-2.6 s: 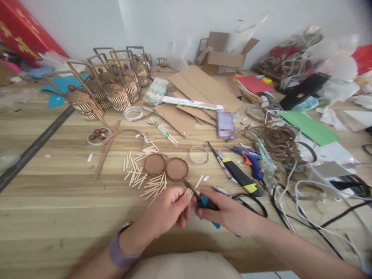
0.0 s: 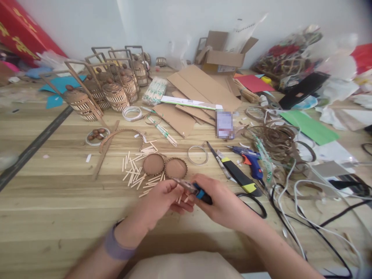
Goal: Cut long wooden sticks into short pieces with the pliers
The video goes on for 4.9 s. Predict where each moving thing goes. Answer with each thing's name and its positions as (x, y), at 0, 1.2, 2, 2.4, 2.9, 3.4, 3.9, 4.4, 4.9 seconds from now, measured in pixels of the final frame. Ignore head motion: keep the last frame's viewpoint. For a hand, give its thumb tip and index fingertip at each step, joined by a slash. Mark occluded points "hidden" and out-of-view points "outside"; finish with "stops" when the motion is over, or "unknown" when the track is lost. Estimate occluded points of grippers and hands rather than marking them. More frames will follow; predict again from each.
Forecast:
blue-handled pliers: (198, 191) (191, 193) (214, 176) (209, 163) (167, 133) (174, 139) (216, 165) (178, 181) (194, 200)
round cardboard base: (153, 164) (153, 164) (153, 164) (153, 164) (153, 164) (153, 164) (153, 164) (150, 160) (143, 176)
round cardboard base: (176, 168) (176, 168) (176, 168) (176, 168) (176, 168) (176, 168) (176, 168) (168, 165) (192, 179)
green-printed chopstick packet: (164, 131) (164, 131) (164, 131) (164, 131) (160, 125) (164, 130) (197, 145) (210, 158) (210, 158)
green-printed chopstick packet: (161, 132) (161, 132) (161, 132) (161, 132) (158, 125) (162, 131) (194, 145) (205, 162) (205, 162)
partly cut wooden stick: (183, 196) (173, 190) hidden hidden hidden hidden hidden hidden hidden
left hand: (190, 184)/(187, 194) (181, 183)/(179, 190) (149, 176)/(151, 167) (167, 185)/(168, 194) (176, 191)/(182, 189) (166, 180)/(168, 179) (159, 175)/(155, 183) (150, 166)/(148, 160) (145, 185)/(142, 179)
right hand: (192, 195)/(194, 197) (181, 202)/(179, 179) (211, 179)/(209, 173) (209, 167)/(205, 161) (167, 139)/(169, 133) (173, 144)/(176, 143) (214, 170)/(213, 170) (183, 179)/(174, 176) (200, 196)/(190, 193)

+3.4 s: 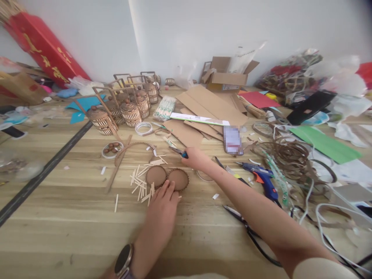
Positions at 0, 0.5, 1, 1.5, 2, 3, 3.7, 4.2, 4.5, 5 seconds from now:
blue-handled pliers: (183, 153) (226, 182) (187, 197) (204, 220) (211, 264) (221, 251) (215, 246) stops
round cardboard base: (156, 177) (156, 177) (161, 175) (156, 192) (171, 242) (177, 232) stops
round cardboard base: (178, 180) (178, 180) (178, 180) (203, 197) (203, 230) (209, 230) (203, 224) stops
pile of short wooden pieces: (143, 184) (143, 184) (143, 184) (143, 184) (143, 184) (168, 178) (171, 183) (173, 171) stops
green-printed chopstick packet: (173, 146) (205, 160) (220, 175) stops
green-printed chopstick packet: (171, 146) (203, 161) (214, 178) stops
left hand: (175, 196)/(177, 195) (169, 191)/(165, 200) (160, 181)/(157, 174) (155, 201)/(153, 195) (161, 242)/(152, 237) (191, 191)/(176, 176) (177, 209)/(165, 188) (193, 211)/(183, 185) (188, 186)/(176, 172) (182, 190)/(172, 174)
right hand: (182, 159)/(185, 157) (224, 187)/(223, 187) (192, 196)/(183, 192) (211, 216)/(200, 212) (223, 268)/(201, 256) (226, 252)/(210, 235) (222, 249)/(207, 232) (219, 248)/(206, 231) stops

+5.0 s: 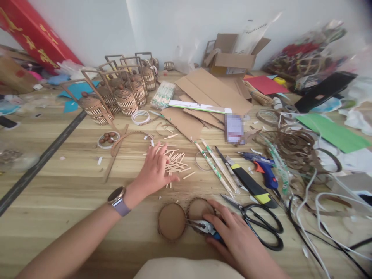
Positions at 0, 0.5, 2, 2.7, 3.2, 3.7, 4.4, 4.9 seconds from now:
blue-handled pliers: (210, 230) (209, 232) (226, 169) (210, 194) (217, 178) (228, 180) (192, 212) (234, 218)
round cardboard base: (172, 221) (170, 219) (164, 178) stops
round cardboard base: (199, 211) (198, 211) (195, 188) stops
green-printed chopstick packet: (219, 164) (219, 164) (214, 157) (215, 168) (200, 185) (207, 188) (208, 247) hidden
long wooden stick: hidden hidden hidden hidden hidden hidden (180, 199) (132, 172)
long wooden stick: hidden hidden hidden hidden hidden hidden (188, 202) (137, 176)
short wooden piece: hidden (172, 215) (173, 189) (182, 191) hidden hidden hidden (105, 156)
left hand: (180, 179)/(170, 164) (167, 235)/(169, 219) (178, 183)/(185, 187) (187, 192)/(193, 197) (190, 205)/(184, 223) (192, 207)/(186, 224) (171, 177)/(174, 183) (123, 159)/(122, 164)
right hand: (214, 232)/(203, 217) (213, 231)/(204, 223) (224, 175)/(224, 173) (196, 183)/(195, 186) (208, 166)/(210, 170) (219, 166)/(217, 175) (184, 219)/(191, 221) (226, 212)/(229, 218)

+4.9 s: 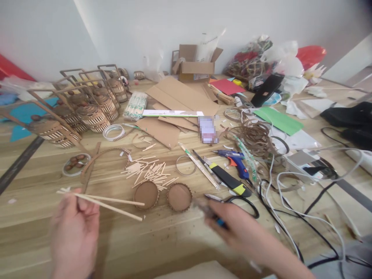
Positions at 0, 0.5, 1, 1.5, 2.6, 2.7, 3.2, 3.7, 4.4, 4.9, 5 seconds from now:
blue-handled pliers: (216, 218) (201, 218) (188, 217) (203, 203) (197, 221) (196, 222) (185, 208) (198, 211) (198, 232) stops
long wooden stick: (105, 199) (165, 218) (171, 205) (191, 188) (138, 175) (140, 177) (158, 182) (164, 185) (189, 205) stops
long wooden stick: (106, 206) (165, 227) (170, 209) stops
short wooden piece: (66, 190) hidden hidden hidden (152, 207) (153, 208) (167, 214) (167, 219) (180, 246) stops
left hand: (92, 186)/(90, 193) (144, 187)/(148, 192) (161, 182)/(165, 190) (174, 200)/(174, 213) (151, 192)/(154, 197) (153, 192)/(156, 197) (171, 196)/(172, 210) (173, 204)/(177, 216) (193, 233)/(199, 250) (194, 235)/(201, 253) (194, 234)/(200, 254)

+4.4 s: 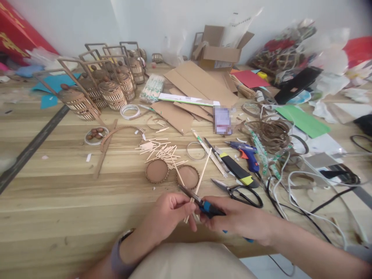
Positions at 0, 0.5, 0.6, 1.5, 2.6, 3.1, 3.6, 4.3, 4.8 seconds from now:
blue-handled pliers: (205, 206) (205, 206) (205, 207) hidden (220, 187) (195, 185) (191, 182) (208, 183) (192, 190)
long wooden stick: (200, 181) (201, 182) (202, 181) (201, 181) (192, 165) (214, 168) (213, 171) (211, 172) (200, 177)
short wooden piece: (188, 212) (189, 213) (189, 213) (189, 206) hidden hidden hidden (174, 201) (181, 205)
left hand: (202, 204)/(205, 219) (203, 205)/(206, 221) (202, 205)/(206, 222) (197, 199)/(199, 217) (183, 188)/(184, 204) (180, 196)/(185, 205) (177, 192)/(182, 197) (184, 189)/(180, 203) (194, 191)/(190, 203)

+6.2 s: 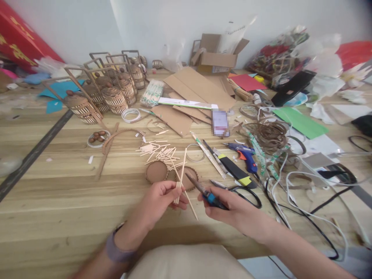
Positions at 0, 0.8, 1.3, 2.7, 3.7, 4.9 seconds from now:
blue-handled pliers: (209, 198) (203, 202) (203, 203) (202, 200) (189, 180) (196, 188)
long wooden stick: (182, 174) (195, 185) (196, 184) (187, 170) (204, 175) (189, 200)
short wooden piece: (176, 195) (185, 206) (186, 206) (177, 197) hidden (183, 205)
left hand: (187, 186)/(185, 193) (198, 201)/(194, 211) (198, 201)/(195, 212) (184, 188)/(184, 201) (181, 192)/(184, 200) (196, 192)/(192, 203)
right hand: (205, 208)/(198, 204) (206, 217)/(199, 211) (209, 218)/(202, 214) (201, 213)/(195, 210) (191, 184)/(190, 183) (193, 194)/(178, 178)

